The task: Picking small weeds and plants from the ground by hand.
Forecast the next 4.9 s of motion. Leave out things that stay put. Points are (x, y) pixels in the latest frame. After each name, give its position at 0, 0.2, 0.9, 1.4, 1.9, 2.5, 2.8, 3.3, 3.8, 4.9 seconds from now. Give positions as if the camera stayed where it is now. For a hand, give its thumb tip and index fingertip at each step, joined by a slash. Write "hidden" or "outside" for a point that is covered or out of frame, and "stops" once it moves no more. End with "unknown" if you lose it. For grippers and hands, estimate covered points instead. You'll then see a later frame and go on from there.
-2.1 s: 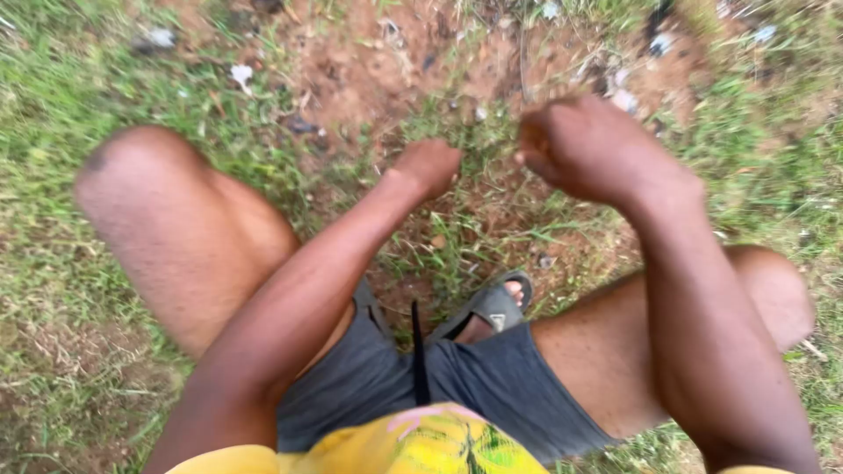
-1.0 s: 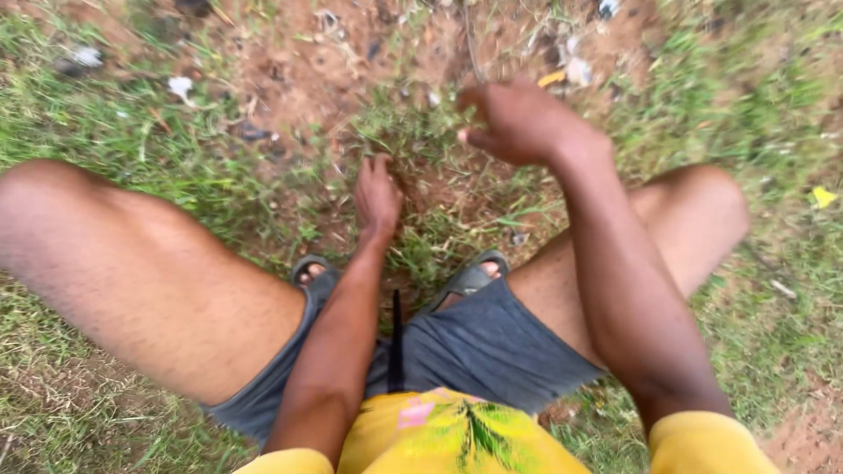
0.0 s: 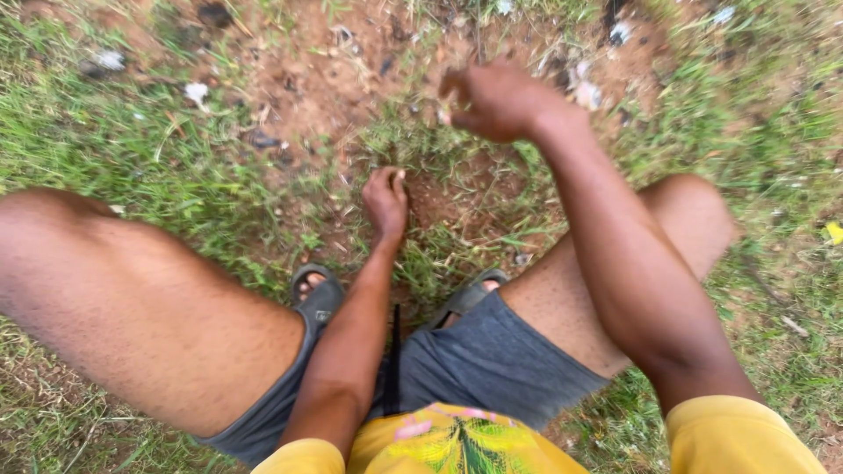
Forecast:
left hand: (400, 176)/(399, 169) (397, 176)/(393, 169) (406, 181)/(408, 170) (404, 182)/(409, 172) (408, 158)/(407, 152) (423, 195)/(421, 190) (403, 159)/(373, 131) (398, 155)/(393, 142) (388, 147)/(365, 141) (411, 140)/(402, 136)
right hand: (449, 118)/(443, 97) (450, 121)/(444, 100) (443, 125)/(437, 101) (446, 120)/(436, 98) (449, 123)/(440, 104) (446, 117)/(441, 96) (446, 122)/(440, 102) (442, 129)/(437, 108) (446, 124)/(440, 106) (440, 133)/(437, 110)

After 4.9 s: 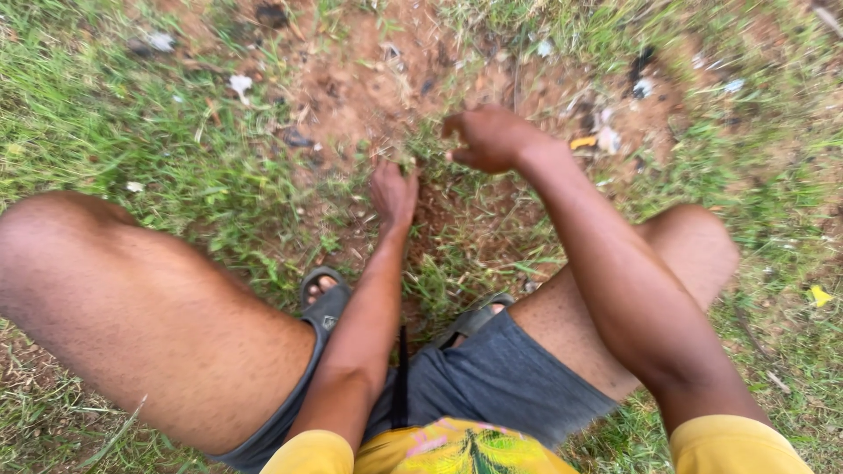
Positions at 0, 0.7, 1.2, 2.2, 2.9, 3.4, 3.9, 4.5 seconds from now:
small grassy weed tuft: (400, 167) (394, 171) (386, 181) (386, 190) (390, 193) (385, 190) (382, 191) (434, 276)
left hand: (413, 163)/(404, 159) (393, 185)/(387, 171) (388, 196)/(382, 186) (383, 201)/(388, 201) (399, 198)/(392, 207) (391, 192)/(388, 205) (385, 193)/(388, 202) (440, 274)/(435, 267)

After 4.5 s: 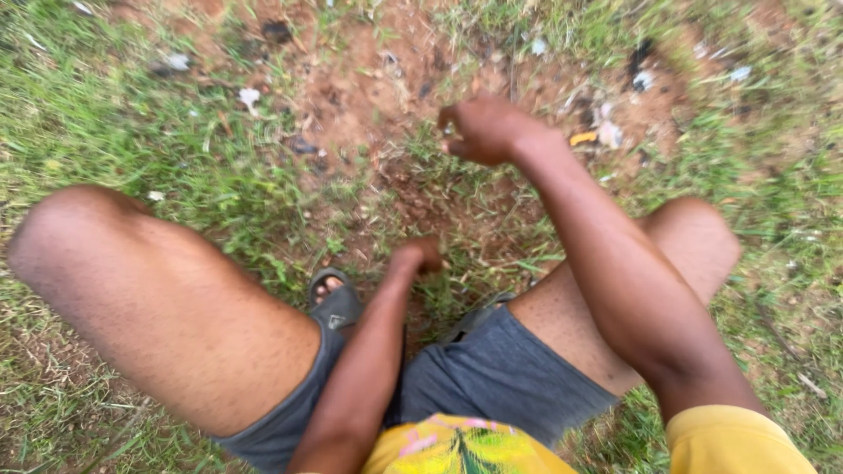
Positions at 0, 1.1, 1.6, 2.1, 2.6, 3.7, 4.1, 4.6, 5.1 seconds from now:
left hand: (442, 268)/(437, 262) (383, 154)/(376, 158) (391, 153)/(393, 146) (392, 155)/(386, 156) (388, 155)/(385, 153) (386, 155)/(380, 155) (381, 154)/(377, 154) (386, 157)/(391, 141) (391, 166)/(393, 163)
right hand: (444, 148)/(439, 133) (403, 202)/(386, 192) (368, 185)/(384, 192) (356, 179)/(360, 179) (366, 181)/(365, 186) (367, 190)/(362, 183) (379, 183)/(374, 185) (401, 171)/(405, 173) (455, 254)/(455, 237)

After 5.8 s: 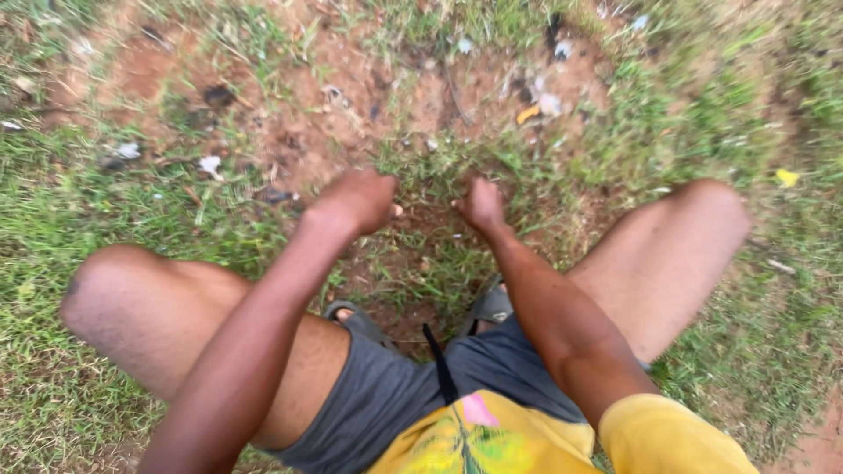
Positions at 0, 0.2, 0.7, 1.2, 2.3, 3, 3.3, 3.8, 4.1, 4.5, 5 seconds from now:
left hand: (383, 204)/(379, 203) (399, 207)/(388, 205) (404, 174)/(401, 174) (396, 181)/(397, 177) (394, 177)/(393, 175) (391, 176)/(392, 179) (399, 176)/(399, 176) (403, 180)/(396, 176) (402, 183)/(398, 178) (401, 188)/(395, 182) (400, 185)/(394, 184)
right hand: (451, 202)/(462, 181) (439, 199)/(448, 170) (431, 190)/(455, 183) (441, 181)/(455, 189) (451, 187)/(458, 196) (443, 193)/(445, 200) (453, 196)/(465, 175) (443, 193)/(448, 172) (462, 182)/(449, 171) (458, 179)/(461, 172) (474, 176)/(469, 179)

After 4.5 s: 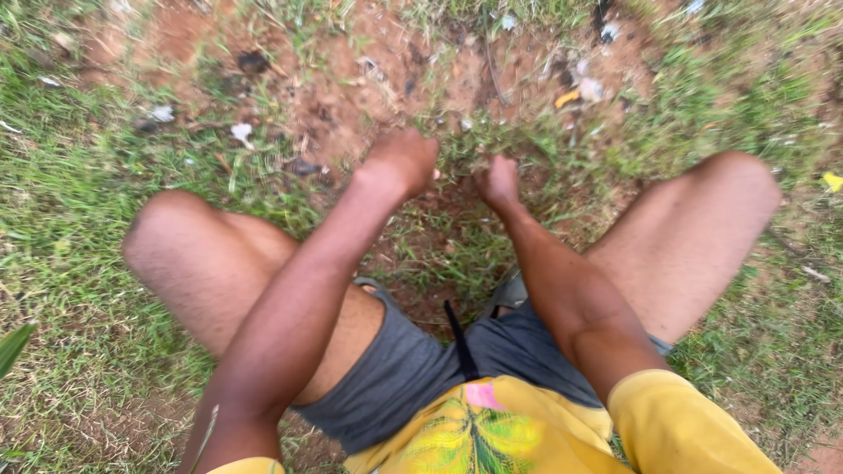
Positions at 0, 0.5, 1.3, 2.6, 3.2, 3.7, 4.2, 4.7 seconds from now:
right hand: (476, 172)/(479, 165) (492, 169)/(486, 172) (471, 184)/(485, 184) (474, 212)/(487, 202) (461, 185)/(457, 172) (471, 173)/(471, 173) (469, 181)/(467, 182) (465, 196)/(466, 192)

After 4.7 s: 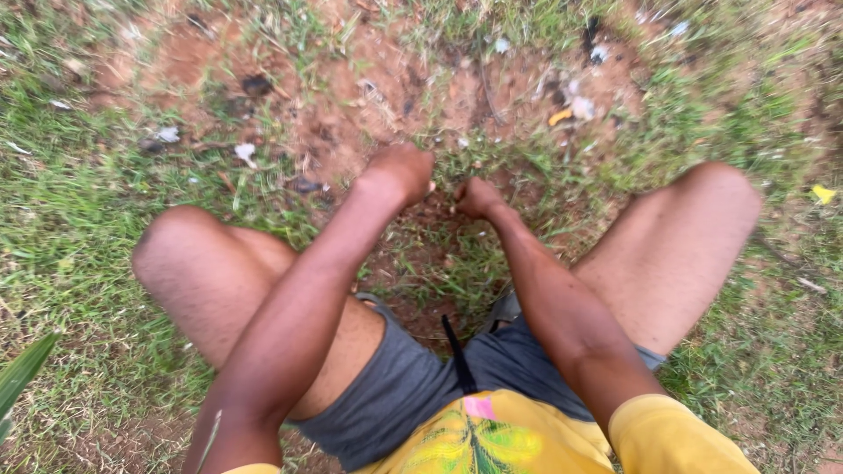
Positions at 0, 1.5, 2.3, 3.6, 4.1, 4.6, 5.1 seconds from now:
right hand: (460, 208)/(461, 205) (457, 190)/(458, 191) (448, 193)/(454, 204) stops

